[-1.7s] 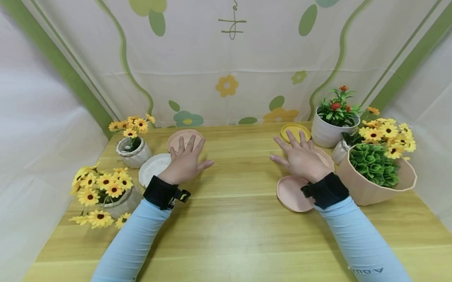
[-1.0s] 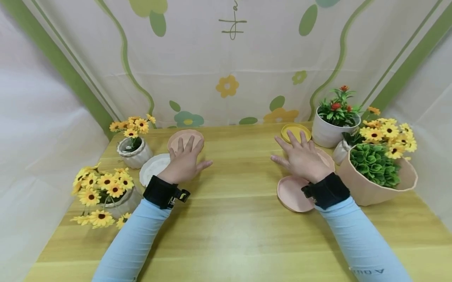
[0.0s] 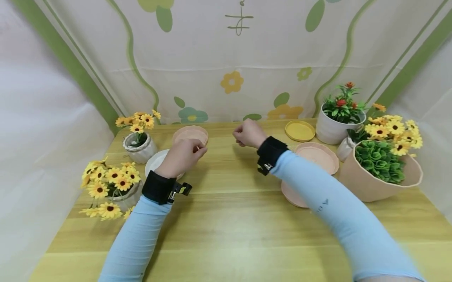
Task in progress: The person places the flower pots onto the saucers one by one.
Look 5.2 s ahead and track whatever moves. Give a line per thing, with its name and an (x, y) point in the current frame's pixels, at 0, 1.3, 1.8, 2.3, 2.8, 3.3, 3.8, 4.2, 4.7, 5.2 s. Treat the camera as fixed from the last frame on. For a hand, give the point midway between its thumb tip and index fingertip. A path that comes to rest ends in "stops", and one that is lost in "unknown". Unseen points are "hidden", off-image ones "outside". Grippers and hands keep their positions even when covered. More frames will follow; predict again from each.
peach scalloped saucer: (191, 137) (202, 136) (217, 136) (222, 139) (219, 140) stops
left hand: (203, 152) (182, 139) (194, 133) (198, 139) (200, 145) (195, 143) stops
right hand: (235, 138) (221, 137) (234, 137) (241, 142) (235, 142) (231, 139) (249, 121) (284, 134) (370, 126) (450, 140)

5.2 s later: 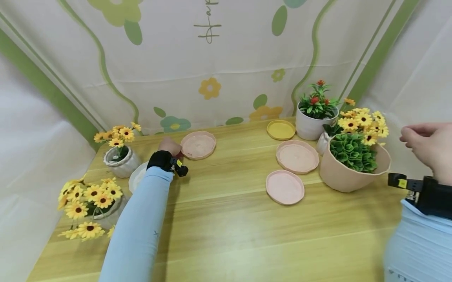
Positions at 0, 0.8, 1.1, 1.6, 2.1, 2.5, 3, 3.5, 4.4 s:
peach pot with green leafy plant: (352, 162) (352, 162) (352, 162) (350, 162) (349, 159) (345, 158) (342, 152) (330, 142) (270, 126)
right hand: (411, 128) (384, 144) (381, 145) (377, 148) (377, 144) (377, 145) (376, 140) (367, 132) (298, 119)

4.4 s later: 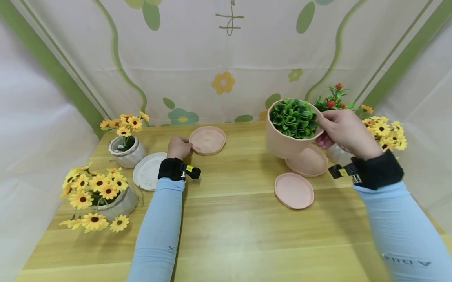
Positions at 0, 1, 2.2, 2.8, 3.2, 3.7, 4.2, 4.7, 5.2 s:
peach scalloped saucer: (208, 140) (207, 140) (207, 149) stops
peach pot with green leafy plant: (292, 129) (241, 118) (208, 123) (206, 125) stops
right hand: (317, 123) (261, 108) (227, 110) (223, 115) stops

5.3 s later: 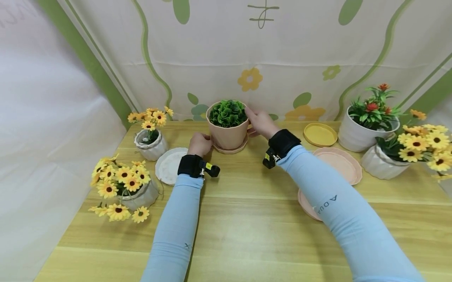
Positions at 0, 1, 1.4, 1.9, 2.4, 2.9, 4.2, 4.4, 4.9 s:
peach scalloped saucer: (230, 148) (229, 149) (229, 149) (231, 151) (233, 152) (235, 151) (254, 159) stops
peach scalloped saucer: (340, 164) (340, 164) (340, 164) (340, 164) (340, 164) (350, 172) (355, 167) (354, 164) (331, 153)
left hand: (212, 140) (213, 140) (213, 140) (212, 140) (212, 140) (211, 140) (199, 122) (204, 119) (225, 125)
right hand: (246, 114) (247, 111) (261, 102) (298, 110) (333, 144) (364, 170) (364, 171) (360, 166) (334, 155)

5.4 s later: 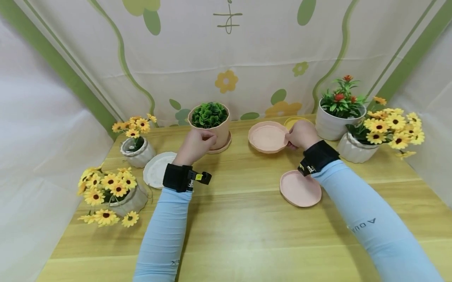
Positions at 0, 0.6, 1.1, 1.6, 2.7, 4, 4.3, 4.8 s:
peach scalloped saucer: (268, 137) (253, 137) stops
white pot with red flowers: (340, 114) (340, 114) (340, 114) (340, 114) (340, 114) (337, 111) (338, 98) (312, 104)
left hand: (217, 137) (224, 144) (231, 147) (233, 149) stops
right hand: (290, 141) (275, 140) (272, 142) (277, 137) (327, 115) (337, 114) (335, 105) (313, 112)

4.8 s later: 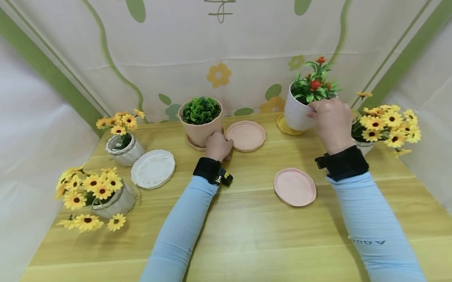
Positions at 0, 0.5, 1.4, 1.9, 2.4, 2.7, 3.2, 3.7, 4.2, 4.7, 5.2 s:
peach scalloped saucer: (246, 136) (245, 136) (246, 145) stops
white pot with red flowers: (308, 100) (281, 109) (245, 118) stops
right hand: (309, 109) (286, 118) (253, 128) (251, 130) (250, 131) (250, 130) (249, 130) (251, 130) (254, 128) (255, 128) (260, 123)

